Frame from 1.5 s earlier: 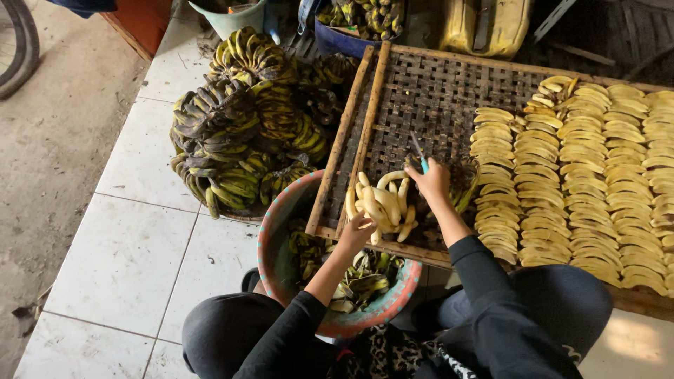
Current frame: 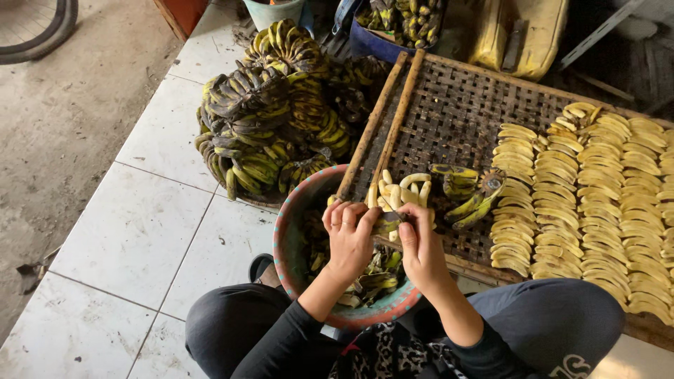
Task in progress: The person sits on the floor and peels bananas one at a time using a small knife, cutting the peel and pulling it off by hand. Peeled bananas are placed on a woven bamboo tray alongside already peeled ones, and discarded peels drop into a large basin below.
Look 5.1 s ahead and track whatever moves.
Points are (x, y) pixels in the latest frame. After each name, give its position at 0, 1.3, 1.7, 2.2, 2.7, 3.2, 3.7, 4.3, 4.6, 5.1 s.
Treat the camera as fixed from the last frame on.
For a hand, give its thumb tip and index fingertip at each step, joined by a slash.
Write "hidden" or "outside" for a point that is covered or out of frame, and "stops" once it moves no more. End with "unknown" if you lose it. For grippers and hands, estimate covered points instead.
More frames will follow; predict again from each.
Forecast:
small knife with teal handle: hidden (396, 216) (396, 214) (398, 238) (409, 214) (419, 218) (435, 230) (510, 192) (532, 192) (481, 176)
small bunch of green-yellow bananas: (469, 194) (469, 194) (469, 194) (469, 194) (469, 194) (469, 194) (469, 194) (467, 181) (470, 178) (460, 186)
small banana: (377, 218) (356, 224) (346, 224) (323, 209) (371, 224) (366, 212) (355, 208) hidden hidden hidden
small banana: hidden hidden hidden hidden hidden hidden hidden hidden (507, 189) (473, 165)
left hand: (370, 225)/(379, 207) (344, 221)/(352, 219) (354, 219)/(349, 208) (323, 201)/(321, 192) (379, 233)/(381, 213) (370, 212)/(378, 206) (359, 202)/(362, 202) (389, 206)/(392, 201) (389, 212)/(396, 206) (390, 218)/(396, 212)
right hand: (404, 221)/(401, 208) (361, 225)/(364, 211) (376, 215)/(373, 214) (378, 244)/(375, 224) (379, 219)/(378, 215) (403, 217)/(402, 212) (416, 229)/(424, 218) (489, 177)/(492, 188) (530, 154)/(529, 169) (465, 174)/(475, 165)

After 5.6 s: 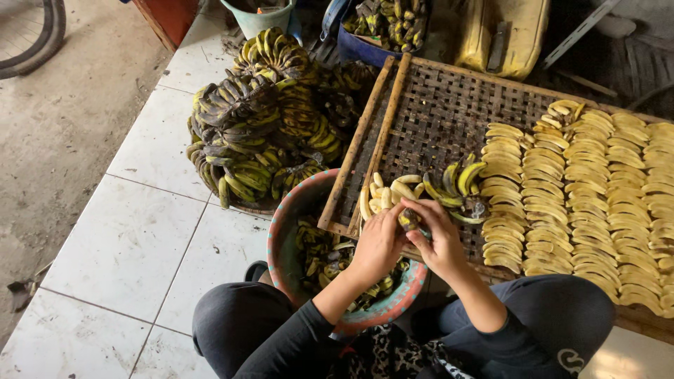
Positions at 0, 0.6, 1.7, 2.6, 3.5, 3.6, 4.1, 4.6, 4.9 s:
small knife with teal handle: (439, 185) (384, 202) hidden hidden (382, 221) (384, 220) (400, 204) (406, 210) (396, 239)
small banana: (409, 220) (369, 210) (342, 224) (358, 220) (351, 205) (352, 204) (354, 205) (345, 204) (323, 211)
left hand: (409, 235)/(404, 197) (365, 217)/(371, 192) (323, 209)/(346, 211) (365, 217)/(373, 206) (358, 210)/(352, 188) (356, 209)/(350, 187) (361, 214)/(349, 198) (345, 204)/(342, 181) (327, 199)/(319, 193)
right hand: (406, 230)/(408, 202) (391, 211)/(390, 198) (368, 260)/(365, 235) (426, 177)/(414, 161) (367, 211)/(367, 211) (371, 209)/(373, 206) (390, 204)/(385, 208) (409, 205)/(402, 209) (386, 246)/(389, 254)

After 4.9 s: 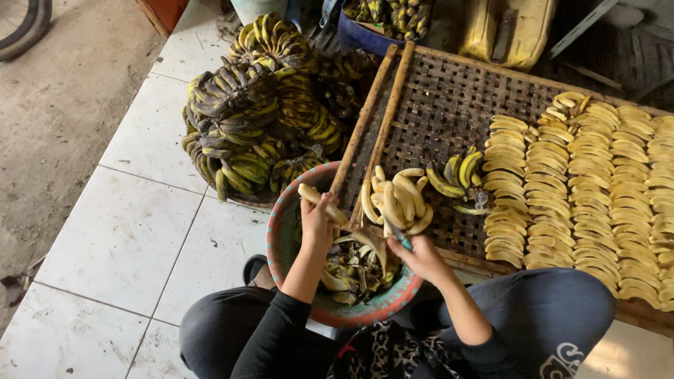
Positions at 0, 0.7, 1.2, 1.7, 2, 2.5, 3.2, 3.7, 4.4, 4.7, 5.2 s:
small knife with teal handle: (396, 233) (457, 185) (471, 183) (442, 194) (423, 202) (388, 216) (378, 221) (382, 240) (395, 232) (386, 233) (368, 237)
small banana: (322, 204) (378, 203) hidden hidden hidden hidden hidden hidden hidden hidden hidden
small banana: (442, 186) (445, 174) (451, 167) (384, 197) (370, 205) (344, 217) (339, 221) (348, 234) (316, 232) (311, 222) (322, 220)
left hand: (327, 192)/(319, 186) (377, 194)/(373, 186) (392, 203)/(386, 185) (384, 209)/(376, 187) (368, 213)/(374, 192) (352, 231)/(366, 214) (343, 232)/(356, 215) (353, 254)/(364, 238) (323, 246)/(310, 224) (298, 211)/(297, 203) (304, 206)/(314, 199)
right hand: (386, 240)/(389, 247) (438, 183)/(456, 174) (446, 180)/(444, 176) (409, 199)/(405, 176) (403, 202)/(397, 191) (392, 202)/(378, 215) (385, 221)/(373, 217) (389, 228)/(372, 235) (389, 213)/(388, 223) (366, 242)/(360, 246) (350, 239)/(352, 236)

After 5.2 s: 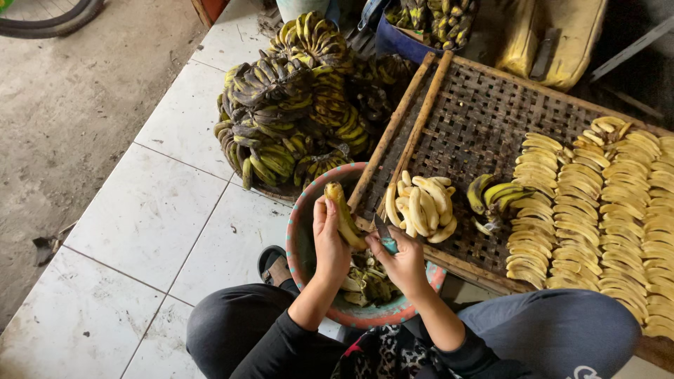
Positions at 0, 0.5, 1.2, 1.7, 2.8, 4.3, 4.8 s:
small knife with teal handle: (386, 240) (454, 215) (425, 215) (430, 212) (470, 222) (452, 210) (447, 211)
small banana: (344, 218) (365, 229) (380, 236) (391, 245) (390, 226) hidden hidden
small banana: hidden hidden hidden hidden hidden (428, 194) (392, 212)
left hand: (328, 202)/(338, 196) (351, 200)/(374, 200) (378, 216)/(388, 223) (406, 243)/(404, 231) (391, 210)/(394, 211) (428, 218)/(426, 180) (388, 229)/(393, 211)
right hand: (369, 240)/(371, 237) (438, 222)/(430, 218) (405, 232)/(412, 218) (410, 219)/(409, 219) (452, 224)/(462, 217) (427, 212)/(455, 178) (422, 215)/(417, 193)

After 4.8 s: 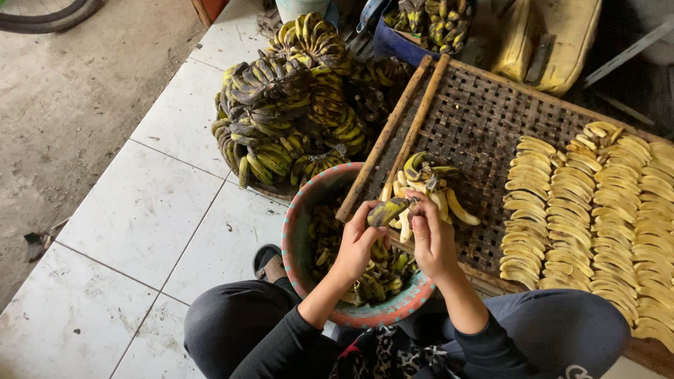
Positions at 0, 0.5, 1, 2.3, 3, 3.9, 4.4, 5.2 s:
small knife with teal handle: (441, 211) (437, 212) (433, 213) (414, 226) (406, 254) (440, 185) (508, 172) (472, 252)
small bunch of green-yellow bananas: (427, 173) (427, 173) (427, 173) (427, 173) (427, 173) (425, 172) (466, 169) (447, 238)
small banana: (388, 212) (381, 216) (377, 216) (376, 218) (380, 222) (400, 239) hidden hidden
left hand: (383, 228)/(388, 211) (389, 228)/(371, 206) (379, 217)/(385, 200) (387, 216)/(377, 190) (369, 221)/(378, 202) (399, 220)/(393, 216) (417, 210)/(396, 188) (381, 220)/(380, 213)
right hand: (417, 215)/(412, 193) (405, 215)/(403, 206) (442, 201)/(428, 217) (401, 224)/(399, 221) (416, 217)/(396, 214) (413, 183)/(437, 165) (484, 168)/(487, 167) (458, 249)/(461, 245)

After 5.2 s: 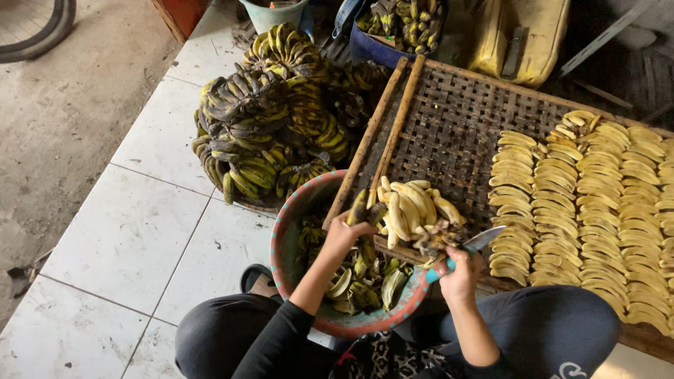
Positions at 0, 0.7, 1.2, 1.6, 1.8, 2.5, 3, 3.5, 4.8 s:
small knife with teal handle: (463, 251) hidden hidden (430, 235) (415, 219) (421, 225) (393, 233) (420, 226) hidden
small banana: (373, 218) (366, 234) (370, 237) (363, 229) (370, 234) (351, 214) (364, 223) (354, 222) hidden
small dark-skinned banana: (357, 208) (340, 219) (359, 214) (342, 207) (354, 210) (322, 201) (341, 212) (327, 219) (357, 236)
left hand: (370, 225)/(369, 218) (348, 217)/(357, 222) (373, 232)/(376, 224) (367, 222)/(360, 202) (375, 228)/(371, 216) (343, 208)/(346, 198) (355, 220)/(347, 216) (348, 222)/(348, 223) (332, 215)/(353, 218)
right hand: (449, 248)/(452, 244) (379, 250)/(383, 229) (405, 233)/(404, 223) (408, 241)/(407, 208) (385, 224)/(392, 197) (405, 222)/(398, 222) (369, 232)/(378, 221) (401, 217)/(395, 211) (380, 261)/(383, 234)

